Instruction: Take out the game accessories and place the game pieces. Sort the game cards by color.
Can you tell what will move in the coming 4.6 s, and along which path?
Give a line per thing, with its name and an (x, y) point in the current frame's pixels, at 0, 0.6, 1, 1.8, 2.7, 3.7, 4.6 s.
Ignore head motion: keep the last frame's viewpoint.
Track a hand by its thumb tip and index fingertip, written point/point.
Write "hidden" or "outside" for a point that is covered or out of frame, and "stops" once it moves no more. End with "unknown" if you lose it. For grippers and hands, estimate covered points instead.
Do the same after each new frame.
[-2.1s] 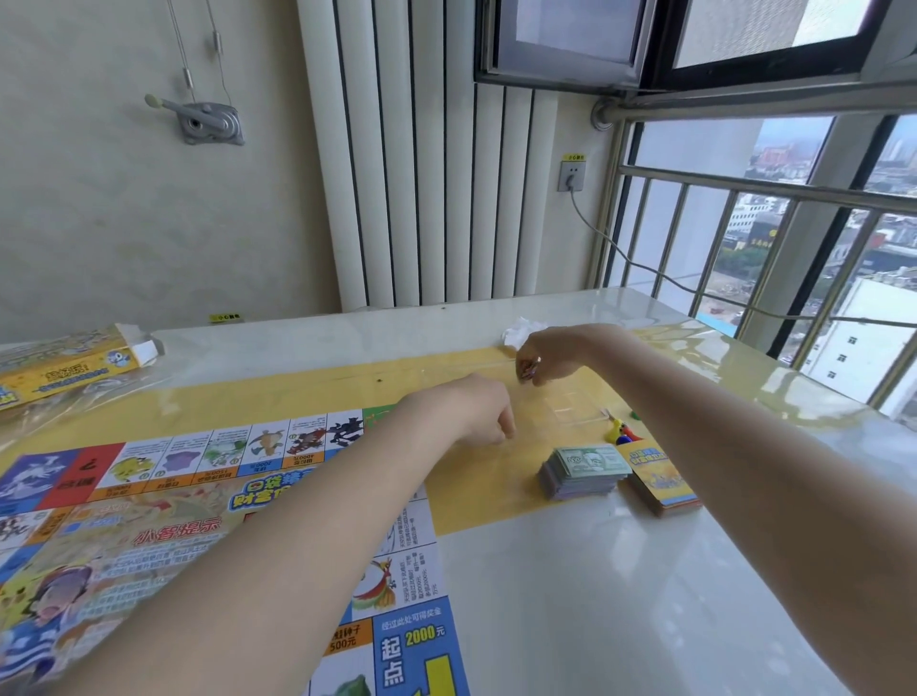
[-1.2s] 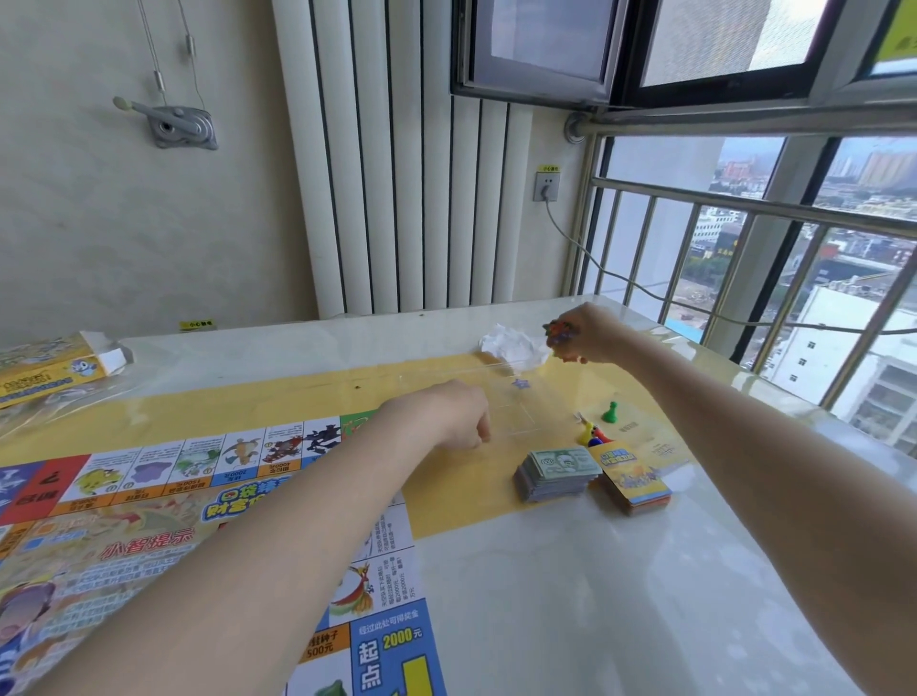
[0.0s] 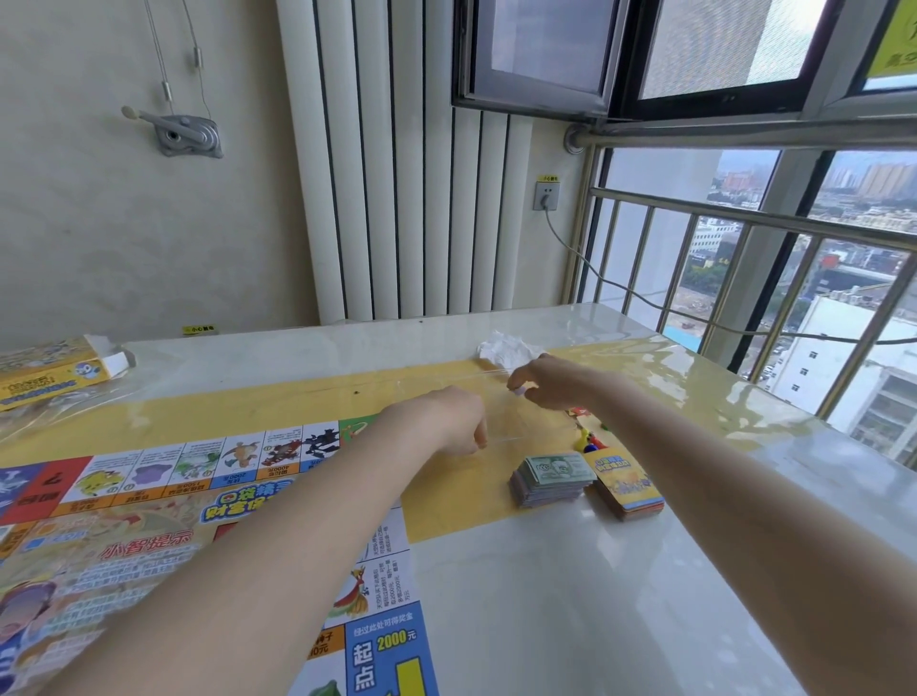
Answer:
small purple token: (516, 390) (511, 391) (509, 388) (556, 400) (556, 400) hidden hidden
left hand: (472, 439)/(486, 439) (471, 440)/(485, 441) (472, 438)/(486, 439) (471, 439)/(484, 440) (461, 433)/(478, 430) (539, 496)/(539, 443) (540, 431)/(541, 393)
right hand: (535, 381)/(506, 383) (509, 385)/(499, 386) (523, 383)/(503, 390) (570, 393)/(565, 378) (567, 383)/(553, 384) (610, 496)/(637, 465) (607, 496)/(639, 507)

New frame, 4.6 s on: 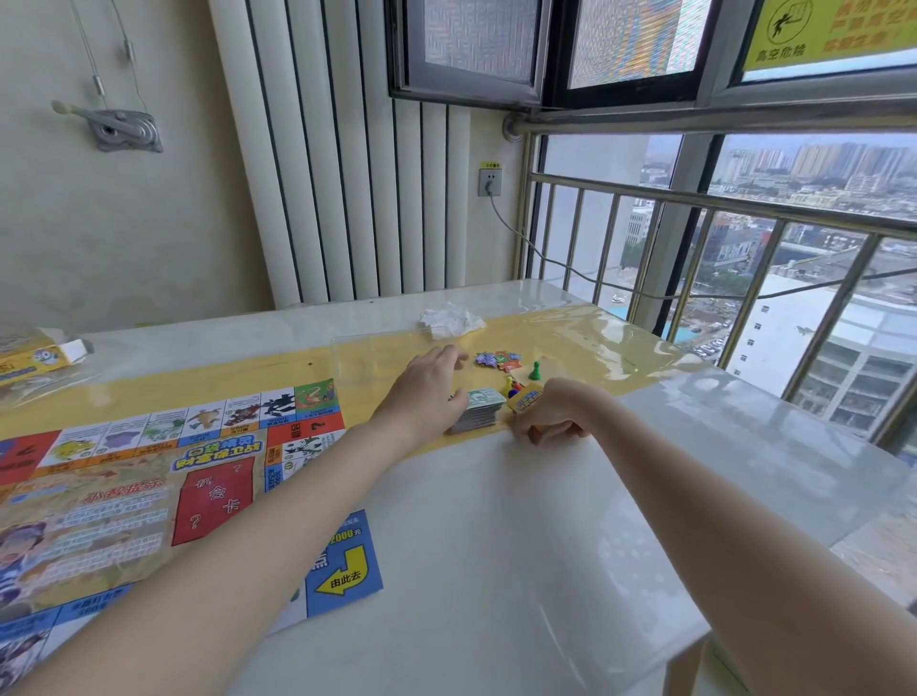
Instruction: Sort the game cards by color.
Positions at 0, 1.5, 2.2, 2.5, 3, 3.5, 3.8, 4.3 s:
deck of mixed-color cards: (539, 413) (346, 416) (375, 416) (381, 422) (409, 431) (397, 416) (385, 406) (423, 408)
yellow card: hidden (430, 457) (437, 476) stops
blue card: hidden (349, 415) (413, 415) (500, 449) (488, 464) stops
red card: hidden hidden hidden (374, 429) (413, 437) (441, 411) (433, 403) (554, 439)
left hand: (462, 373)/(464, 344) (341, 412)/(346, 409) (383, 417)/(388, 411) (385, 424)/(382, 417) (420, 435)/(415, 422) (407, 415)/(408, 406) (418, 408)/(403, 394) (448, 409)/(440, 397)
right hand: (522, 424)/(543, 427) (434, 453)/(449, 448) (422, 412)/(437, 424) (502, 442)/(511, 443) (479, 436)/(509, 441) (445, 403)/(451, 403) (445, 389)/(450, 393) (557, 431)/(565, 427)

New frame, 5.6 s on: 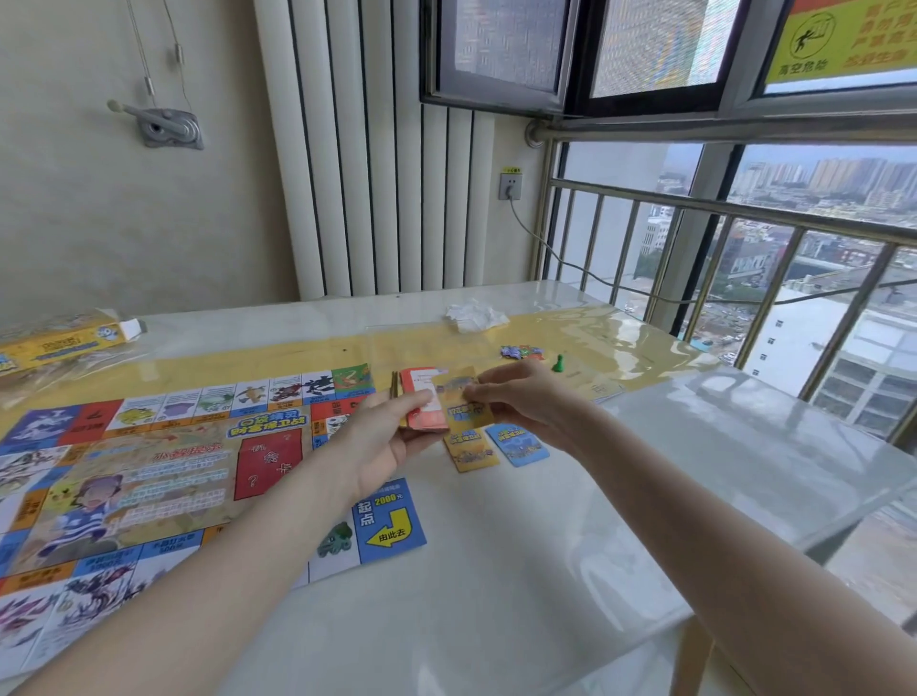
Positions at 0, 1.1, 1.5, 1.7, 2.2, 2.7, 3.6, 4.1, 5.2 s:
deck of mixed-color cards: (418, 400) (447, 392) (457, 388) (460, 382) (487, 385) (495, 398) (468, 387) (487, 382) (467, 393)
yellow card: (464, 399) (479, 453) stops
red card: (423, 397) (492, 383) (514, 387) (507, 382) (582, 385) (577, 432) (577, 432) (577, 432) hidden
red card: hidden hidden hidden hidden (504, 383) (510, 395) (517, 387) (540, 362) (578, 431)
small bunch of red cards: hidden hidden hidden hidden hidden hidden hidden (492, 378) (518, 370)
left hand: (427, 396)/(429, 391) (460, 392)/(461, 384) (466, 392)/(464, 382) (478, 381)/(476, 370) (493, 387)/(495, 375) (502, 401)/(501, 389) (487, 387)/(483, 376) (498, 382)/(494, 370) (475, 389)/(477, 377)
right hand: (469, 394)/(472, 393) (494, 387)/(495, 389) (500, 367)/(498, 371) (494, 376)/(500, 365) (572, 386)/(589, 385) (541, 381)/(563, 401) (493, 382)/(504, 367) (527, 360)/(533, 352) (516, 364)/(515, 362)

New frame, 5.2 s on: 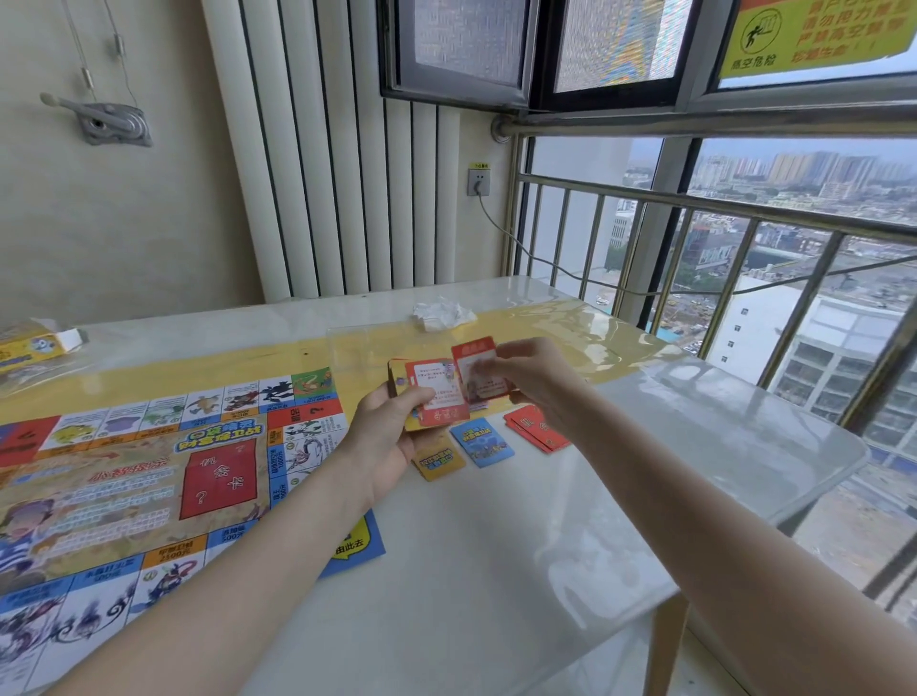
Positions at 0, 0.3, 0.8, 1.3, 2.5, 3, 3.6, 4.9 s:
deck of mixed-color cards: (427, 395) (419, 387) (414, 387) (385, 366) (401, 376) (408, 372) (382, 374) (415, 356)
small bunch of red cards: (480, 369) (469, 379) (482, 347) (430, 359) (444, 376) (457, 359) (422, 364) (474, 373)
left hand: (435, 391)/(436, 378) (443, 379)/(437, 368) (422, 373)/(428, 377) (414, 362)/(400, 357) (430, 378)/(420, 363) (424, 369)/(423, 358) (407, 352)/(406, 354) (443, 351)/(435, 348)
right hand: (476, 363)/(477, 361) (468, 376)/(467, 373) (464, 358)/(454, 346) (496, 335)/(475, 317) (447, 363)/(464, 348) (464, 356)/(457, 359) (443, 379)/(431, 368) (462, 399)/(474, 360)

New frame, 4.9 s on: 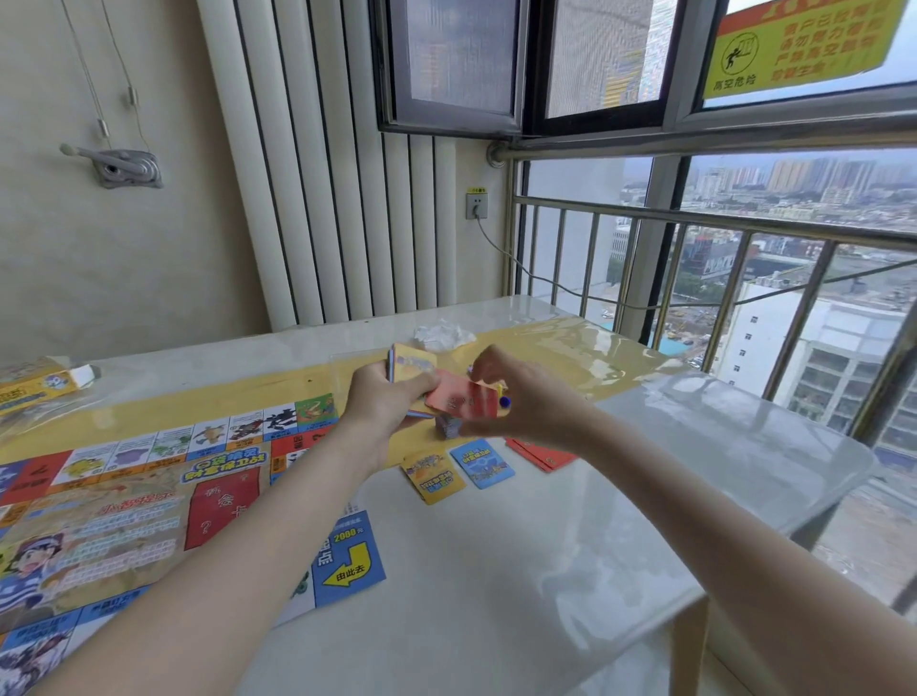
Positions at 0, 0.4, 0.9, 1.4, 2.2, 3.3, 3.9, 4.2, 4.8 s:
deck of mixed-color cards: (411, 380) (431, 385) (430, 407) (442, 425) (418, 417) (386, 438) (398, 421) (426, 410) (432, 427)
small bunch of red cards: (463, 397) (520, 381) (527, 444) (535, 446) (535, 446) (535, 446) (535, 446) (535, 446) hidden
yellow card: (415, 370) (435, 382) (434, 404) (446, 423) (463, 397) (435, 480) stops
pair of red cards: hidden hidden hidden hidden (432, 400) (414, 426) (434, 408) (493, 374) (533, 449)
blue card: hidden hidden hidden hidden hidden hidden (400, 422) (430, 410) (436, 425)
left hand: (439, 374)/(430, 372) (455, 377)/(455, 376) (456, 400)/(456, 400) (463, 406)/(465, 408) (434, 415)/(437, 401) (410, 434)/(410, 419) (414, 412)/(416, 407) (439, 403)/(441, 393) (446, 415)/(447, 407)
right hand: (458, 422)/(469, 383) (521, 408)/(528, 394) (512, 437)/(542, 431) (489, 382)/(502, 403) (463, 395)/(469, 392) (428, 413)/(430, 432) (448, 403)/(453, 393) (503, 380)/(510, 367) (505, 401)/(510, 406)

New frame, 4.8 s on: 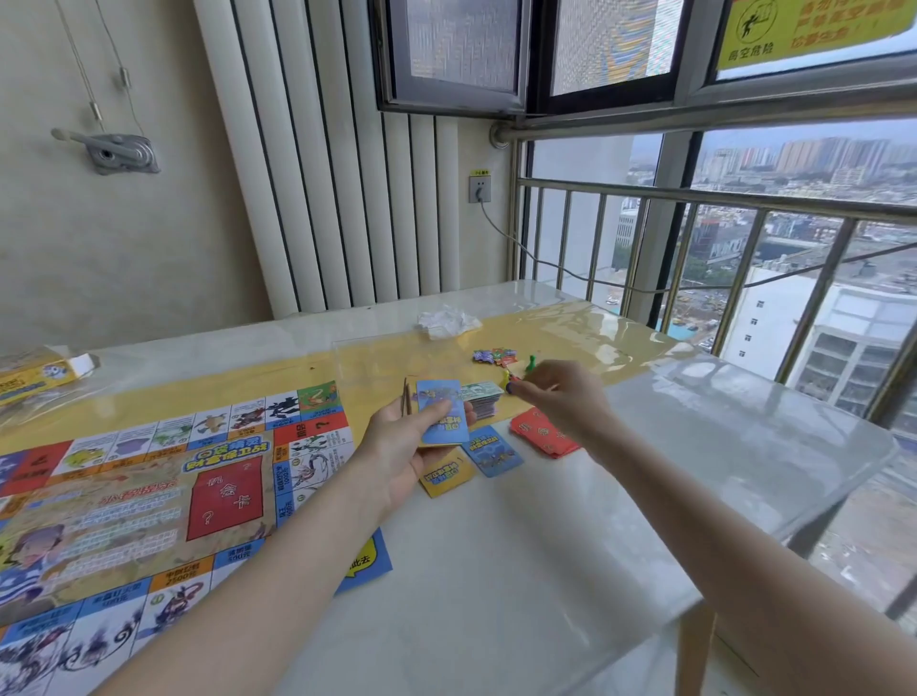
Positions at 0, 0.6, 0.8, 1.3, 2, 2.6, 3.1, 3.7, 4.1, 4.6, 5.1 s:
deck of mixed-color cards: (437, 413) (415, 408) (419, 415) (414, 425) (385, 407) (386, 408) (377, 402) (368, 393) (359, 398) (366, 425) (381, 411)
blue card: (441, 412) (479, 382) (483, 398) (486, 448) (480, 456) stops
small bunch of yellow cards: hidden (420, 408) (422, 415) (419, 425) (445, 390) (421, 404) (425, 397) (444, 369) (443, 382) (430, 448) (438, 469)
red card: hidden hidden hidden hidden hidden hidden hidden hidden (371, 394) (380, 422) (423, 407)
left hand: (452, 402)/(453, 393) (420, 399)/(436, 394) (422, 408)/(434, 402) (426, 419)/(422, 410) (398, 408)/(395, 389) (409, 406)/(404, 388) (402, 396)/(393, 384) (392, 388)/(383, 373) (358, 388)/(365, 379) (373, 412)/(372, 402) (407, 411)/(402, 395)
right hand: (512, 387)/(518, 392) (489, 382)/(489, 385) (493, 399)/(496, 394) (488, 430)/(493, 421) (457, 384)/(458, 367) (433, 401)/(426, 369) (425, 393)/(433, 390) (440, 370)/(453, 385) (442, 390)/(455, 404) (423, 426)/(438, 428) (433, 397)/(435, 407)

